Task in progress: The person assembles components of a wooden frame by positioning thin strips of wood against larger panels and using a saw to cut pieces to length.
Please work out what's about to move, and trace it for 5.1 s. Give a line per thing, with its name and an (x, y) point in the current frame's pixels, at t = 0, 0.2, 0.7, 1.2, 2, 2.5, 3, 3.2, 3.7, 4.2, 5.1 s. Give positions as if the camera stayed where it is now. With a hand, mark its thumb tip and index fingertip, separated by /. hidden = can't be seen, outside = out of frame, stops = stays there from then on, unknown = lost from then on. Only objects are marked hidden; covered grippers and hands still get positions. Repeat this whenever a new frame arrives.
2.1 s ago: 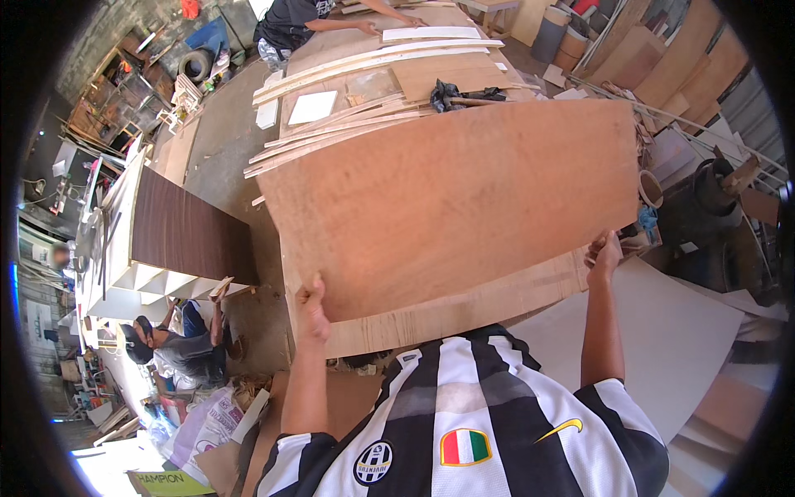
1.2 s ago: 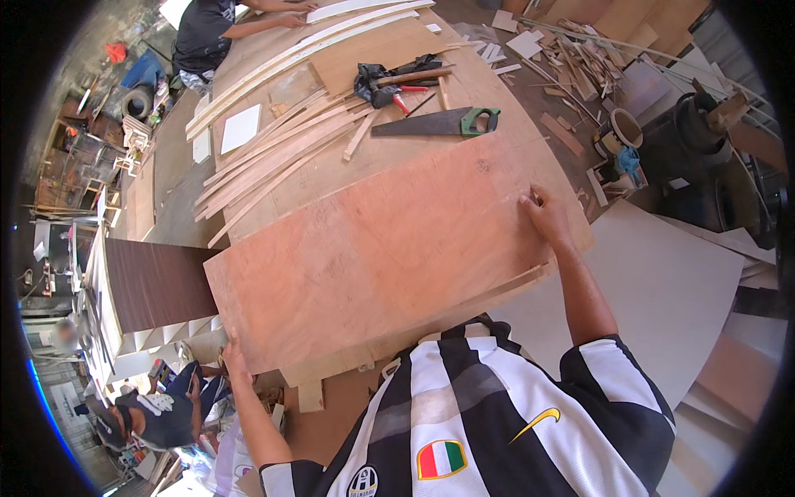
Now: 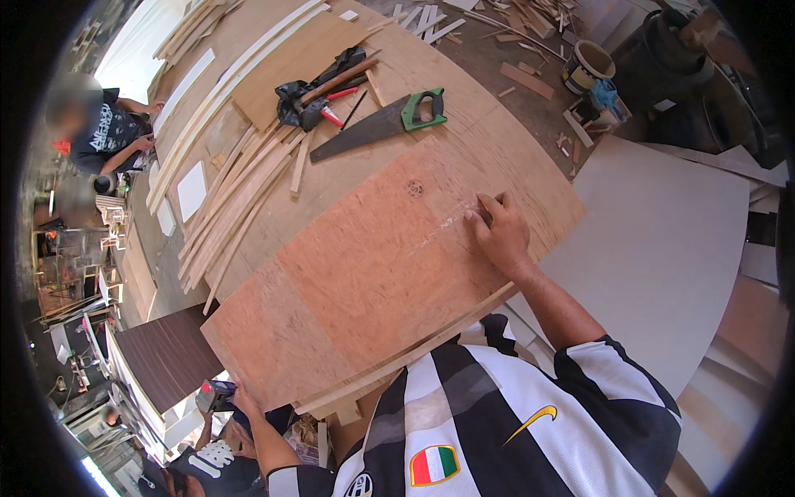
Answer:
long reddish plywood panel: (360, 273) (360, 271) (367, 255) (379, 267) (385, 273) (384, 266) (386, 264) (384, 265) (370, 269) (354, 298) (324, 305)
left hand: (235, 378)/(244, 379) (237, 372)/(247, 379) (368, 160)/(360, 148) (414, 146)/(406, 152) (415, 147)/(408, 159) (418, 146)/(411, 162) (418, 145)/(412, 160) (417, 147)/(411, 160) (342, 200)/(322, 195) (264, 389)/(258, 391) (259, 364)/(263, 362)
right hand: (473, 215)/(482, 199) (473, 214)/(480, 199) (472, 208)/(477, 194) (480, 226)/(478, 215) (488, 248)/(500, 244) (491, 244)/(498, 248) (488, 243)/(496, 248) (486, 244)/(495, 249) (489, 238)/(496, 232) (466, 210)/(472, 182) (492, 157)/(498, 138)

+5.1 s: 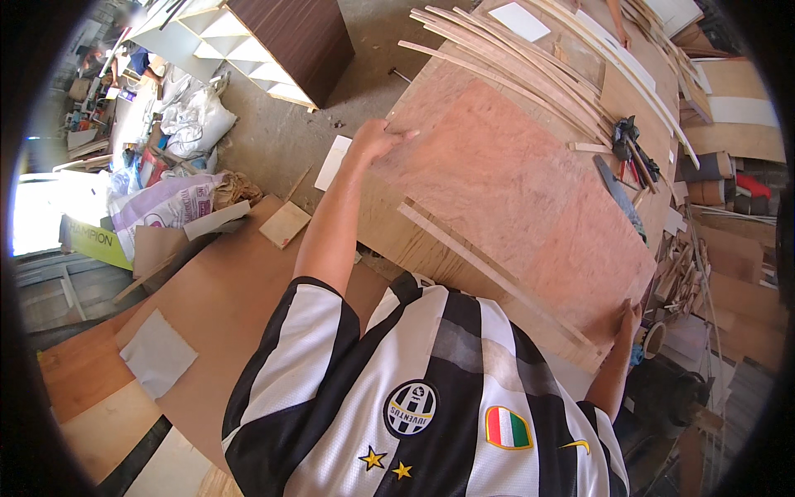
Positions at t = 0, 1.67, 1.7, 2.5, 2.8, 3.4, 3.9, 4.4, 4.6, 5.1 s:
long reddish plywood panel: (515, 205) (647, 190) (646, 191) (628, 186) stops
wooden slat frame: (491, 271) (491, 271) (491, 271) (491, 271) (522, 228) (536, 226) (554, 241) (543, 231) (542, 223) (559, 229)
left hand: (414, 136)/(398, 135) (465, 236)/(443, 224) (455, 242)/(430, 232) (374, 225)/(378, 220) (368, 193)/(362, 191) (376, 181)/(374, 180) (376, 134)/(370, 141) (403, 76)/(391, 88) (436, 83)/(413, 74) (549, 205)/(538, 197)
right hand: (629, 298)/(636, 297) (654, 275)/(647, 270) (652, 273)/(646, 268) (608, 295)/(614, 283) (593, 303)/(599, 293) (615, 297)/(609, 293) (626, 289)/(624, 287) (620, 273)/(614, 275) stops

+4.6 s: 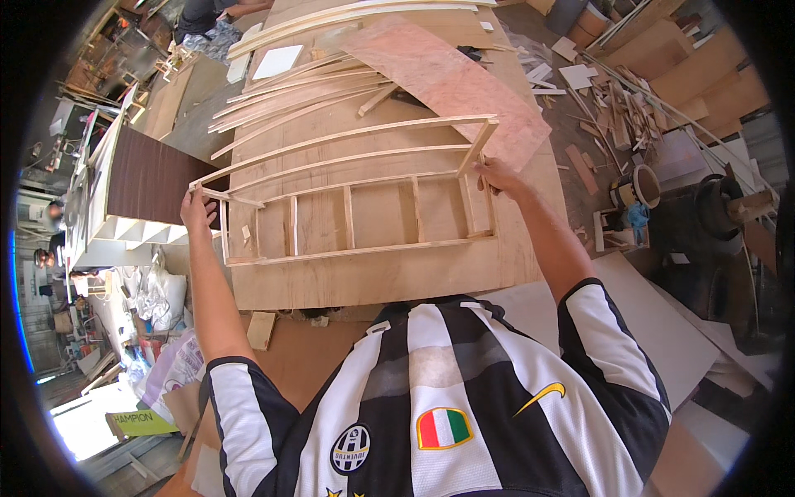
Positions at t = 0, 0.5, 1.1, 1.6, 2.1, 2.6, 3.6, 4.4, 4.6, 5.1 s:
long reddish plywood panel: (450, 84) (450, 84) (450, 84) (450, 84) (450, 84) (464, 94) (503, 87) (483, 46) (476, 33) (473, 29)
wooden slat frame: (350, 196) (362, 190) (368, 188) (376, 190) (378, 201) stops
small orange plywood panel: (453, 30) (453, 30) (453, 30) (453, 30) (453, 30) (453, 30) (453, 30) (453, 30) (446, 22) (448, 3)
left hand: (200, 184)/(197, 186) (331, 182)/(329, 182) (501, 229)/(484, 221) (488, 213)/(463, 200) (523, 213)/(503, 197) (487, 167)/(483, 173) (519, 170)/(515, 167) (503, 135)/(493, 146) (504, 129)/(496, 139) (497, 131)/(497, 135)
right hand: (473, 164)/(475, 175) (478, 168)/(481, 179) (489, 210)/(485, 199) (517, 205)/(511, 195) (537, 206)/(530, 197) (569, 187)/(561, 185) (554, 105)/(550, 109) (475, 67)/(475, 75) (471, 64)/(471, 72) (472, 28)/(468, 35)

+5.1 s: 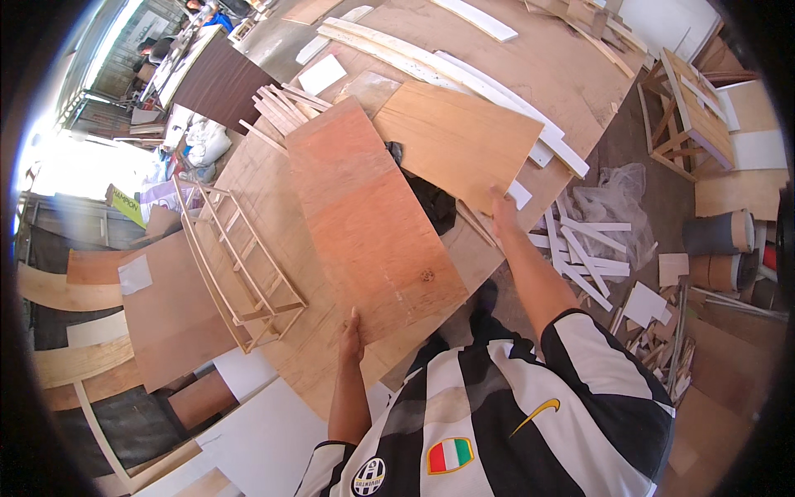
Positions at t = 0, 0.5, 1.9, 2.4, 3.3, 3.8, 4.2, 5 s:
long reddish plywood panel: (369, 221) (384, 193) (383, 176) stops
small orange plywood panel: (457, 139) (457, 104) (397, 304) (410, 311) (345, 406) (299, 439) (289, 446) (267, 414)
short thin wood strip: hidden hidden (455, 271) (530, 257) hidden hidden hidden hidden
left hand: (348, 310)/(358, 309) (390, 270)/(390, 273) (407, 319)/(404, 335) (384, 332)/(390, 326) (369, 411)/(367, 413) (338, 437)/(342, 430) (321, 442)/(321, 436) (259, 424)/(258, 421)
right hand: (491, 184)/(488, 185) (522, 197)/(520, 178) (468, 302)/(471, 299) (553, 272)/(554, 270) (415, 302)/(425, 295) (374, 362)/(375, 361) (428, 345)/(443, 326) (328, 345)/(329, 320)

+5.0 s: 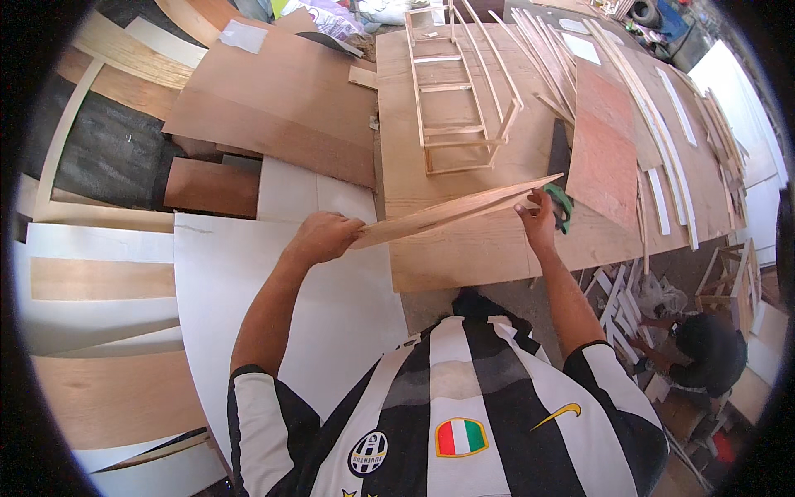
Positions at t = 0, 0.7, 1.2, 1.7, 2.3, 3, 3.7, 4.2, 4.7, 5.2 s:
small orange plywood panel: (447, 214) (430, 168) (424, 154) stops
left hand: (356, 235)/(355, 230) (331, 173)/(329, 169) (330, 158)/(330, 154) (335, 156)/(335, 148) (344, 154)/(337, 153) (349, 151)/(335, 152) (354, 147)/(338, 148) stops
right hand: (515, 207)/(535, 188) (503, 171)/(512, 167) (500, 155)/(507, 152) (497, 152)/(506, 153) (494, 151)/(501, 156) (494, 149)/(501, 153) (504, 135)/(517, 135) stops

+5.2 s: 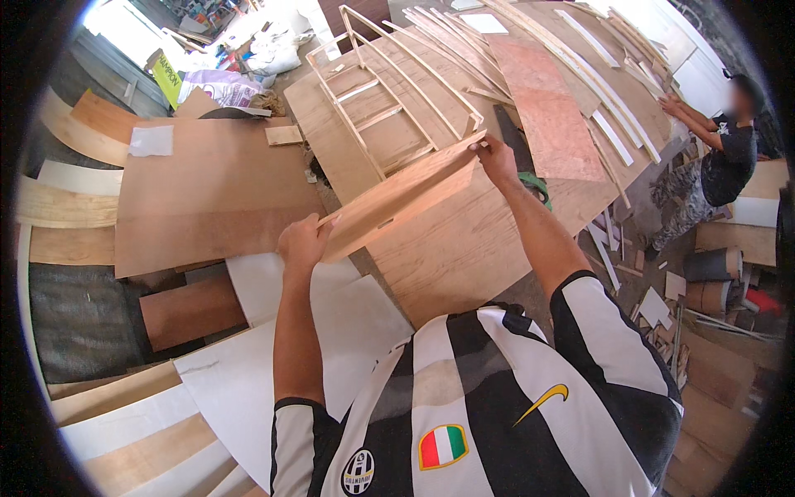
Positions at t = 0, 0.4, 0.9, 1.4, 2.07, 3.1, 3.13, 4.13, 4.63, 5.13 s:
long reddish plywood panel: (547, 104) (547, 104) (547, 104) (547, 104) (547, 104) (547, 104) (547, 104) (547, 104) (536, 96) (523, 86)
small orange plywood panel: (400, 196) (399, 196) (400, 195) (401, 195) (429, 214) (554, 169) (553, 169) (571, 124) (570, 85) (570, 85)
left hand: (334, 221)/(315, 231) (334, 221)/(315, 229) (333, 221)/(314, 230) (334, 220)/(312, 231) (358, 269)/(352, 264) (523, 216)/(504, 222) (522, 214)/(504, 218) (527, 180)/(512, 174) (555, 186)/(543, 185) (474, 224)/(470, 230)
right hand: (471, 145)/(479, 141) (470, 145)/(479, 142) (472, 146)/(478, 142) (470, 147)/(480, 145) (488, 171)/(493, 162) (558, 216)/(554, 217) (562, 214)/(557, 215) (604, 148)/(606, 146) (531, 106)/(528, 98) (499, 110)/(496, 108)

